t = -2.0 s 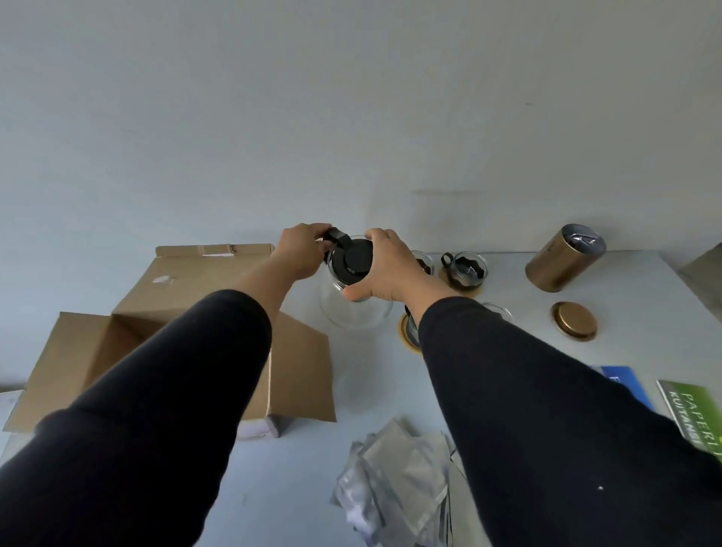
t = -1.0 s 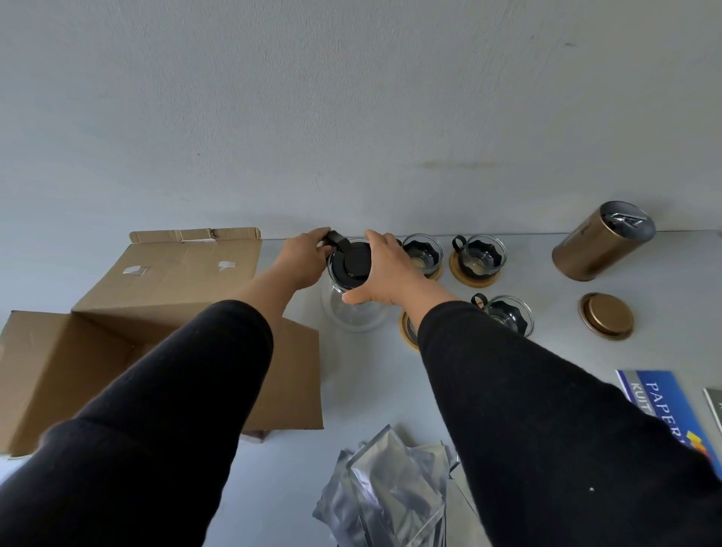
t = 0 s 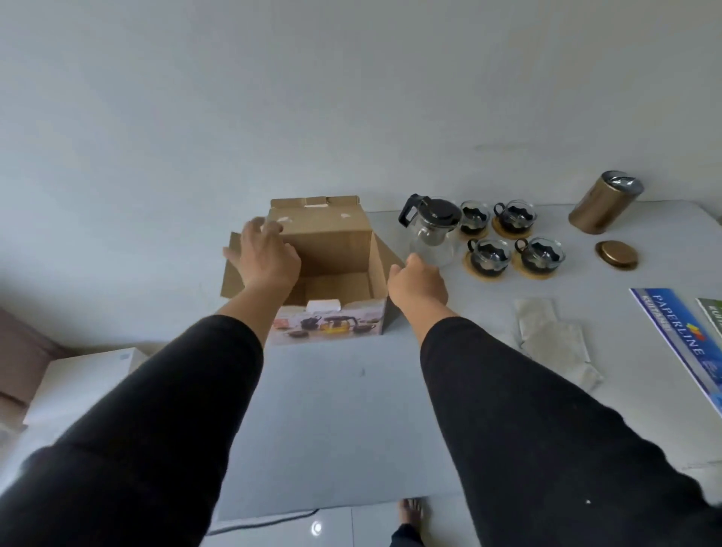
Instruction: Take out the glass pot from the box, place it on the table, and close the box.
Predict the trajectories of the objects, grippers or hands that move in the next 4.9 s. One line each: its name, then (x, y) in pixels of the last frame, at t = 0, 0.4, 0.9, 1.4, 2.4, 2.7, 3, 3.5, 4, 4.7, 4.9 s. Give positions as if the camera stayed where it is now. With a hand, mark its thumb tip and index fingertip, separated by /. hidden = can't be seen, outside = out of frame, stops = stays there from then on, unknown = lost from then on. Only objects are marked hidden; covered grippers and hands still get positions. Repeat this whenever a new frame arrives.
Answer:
left hand: (280, 245)/(274, 225) (248, 303)/(215, 261) (284, 290)/(275, 284) (262, 224)/(259, 238) (234, 186)/(248, 202) (249, 269)/(259, 258) (255, 298)/(266, 279) (271, 301)/(273, 291) (284, 308)/(278, 295) (284, 281)/(269, 265) (295, 268)/(293, 252)
right hand: (400, 264)/(408, 262) (390, 282)/(387, 292) (367, 290)/(368, 289) (376, 226)/(378, 236) (389, 169)/(373, 202) (376, 263)/(375, 269) (381, 288)/(386, 281) (386, 287)/(382, 275) (367, 305)/(362, 289) (349, 296)/(348, 299) (350, 298)/(349, 298)

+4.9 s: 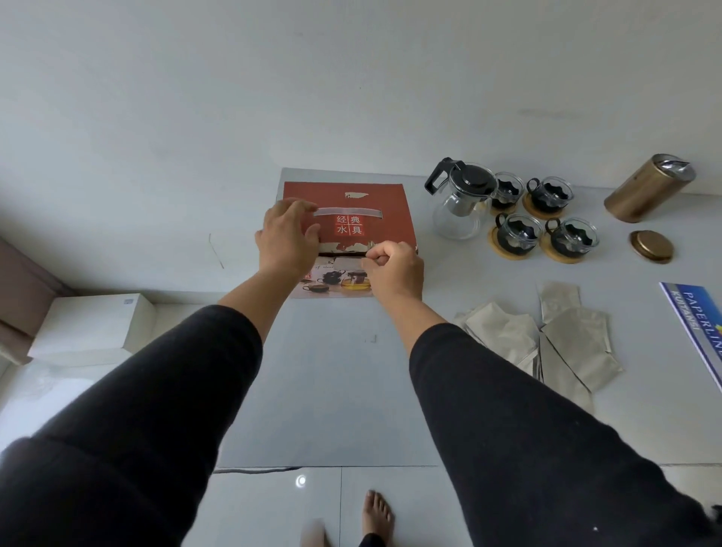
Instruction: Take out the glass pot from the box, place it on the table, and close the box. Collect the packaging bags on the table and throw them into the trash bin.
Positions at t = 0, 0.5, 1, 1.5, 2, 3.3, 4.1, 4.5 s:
red cardboard box: (346, 239) (348, 238) (346, 236) (343, 205) (341, 178) stops
bunch of silver foil bags: (546, 341) (546, 341) (546, 341) (546, 341) (546, 341) (546, 341) (612, 356) (591, 359)
left hand: (314, 221)/(313, 204) (340, 217)/(341, 201) (338, 203)/(323, 184) (302, 184)/(285, 183) (306, 159)/(292, 159) (507, 282)/(449, 283) (556, 382)/(496, 305) (552, 372)/(500, 308)
right hand: (369, 259)/(367, 259) (370, 258)/(377, 257) (386, 243)/(399, 232) (396, 201)/(403, 205) (387, 171)/(390, 178) (593, 299)/(631, 292) (555, 347)/(580, 295) (539, 339)/(553, 298)

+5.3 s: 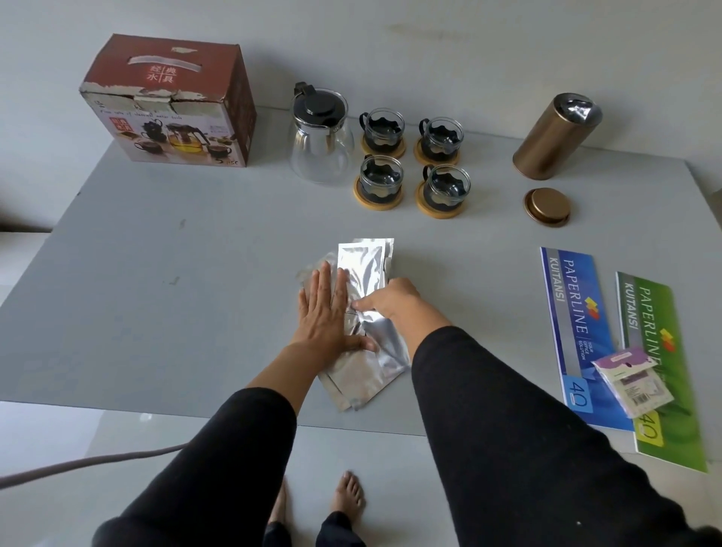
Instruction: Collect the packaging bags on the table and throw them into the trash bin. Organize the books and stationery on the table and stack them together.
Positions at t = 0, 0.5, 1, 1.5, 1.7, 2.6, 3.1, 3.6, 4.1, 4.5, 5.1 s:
bunch of silver foil bags: (361, 319) (369, 294) (395, 244) (645, 383) outside outside outside outside hidden hidden hidden
blue Paperline receipt book: (583, 333) (583, 333) (583, 333) (583, 333) (583, 333) (583, 333) (583, 333) (583, 333) (583, 333) (562, 326) (549, 320)
green Paperline receipt book: (660, 363) (660, 363) (660, 363) (660, 363) (660, 363) (660, 363) (660, 363) (660, 363) (660, 363) (663, 364) (630, 346)
left hand: (378, 339)/(338, 266) (359, 283)/(316, 254) (383, 234)/(362, 222) (670, 371)/(633, 328) outside outside (654, 544)/(671, 539) outside outside/(719, 336) (623, 367)/(579, 336) (620, 377)/(576, 331)
right hand: (355, 302)/(386, 291) (373, 279)/(386, 286) (400, 234)/(415, 244) (678, 386)/(675, 403) outside outside outside outside outside (700, 393)/(695, 405) (639, 351)/(676, 377)

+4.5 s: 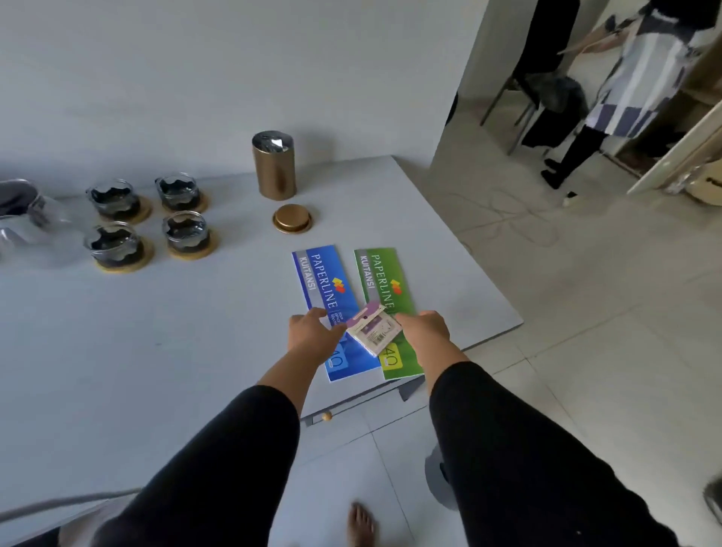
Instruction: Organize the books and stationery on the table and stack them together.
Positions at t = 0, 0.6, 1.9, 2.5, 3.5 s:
blue Paperline receipt book: (331, 307) (334, 301) (311, 308) (344, 378) (358, 253)
green Paperline receipt book: (389, 305) (377, 301) (337, 310) (336, 310) (340, 218)
small purple and white stationery packet: (373, 328) (370, 325) (335, 314) (337, 315) (345, 214)
left hand: (345, 320)/(321, 310) (362, 328)/(328, 307) (320, 305)/(294, 300) (327, 315)/(320, 307) (333, 214)/(327, 214)
right hand: (393, 316)/(405, 325) (370, 303)/(395, 310) (358, 289)/(365, 299) (333, 306)/(344, 306) (343, 205)/(348, 207)

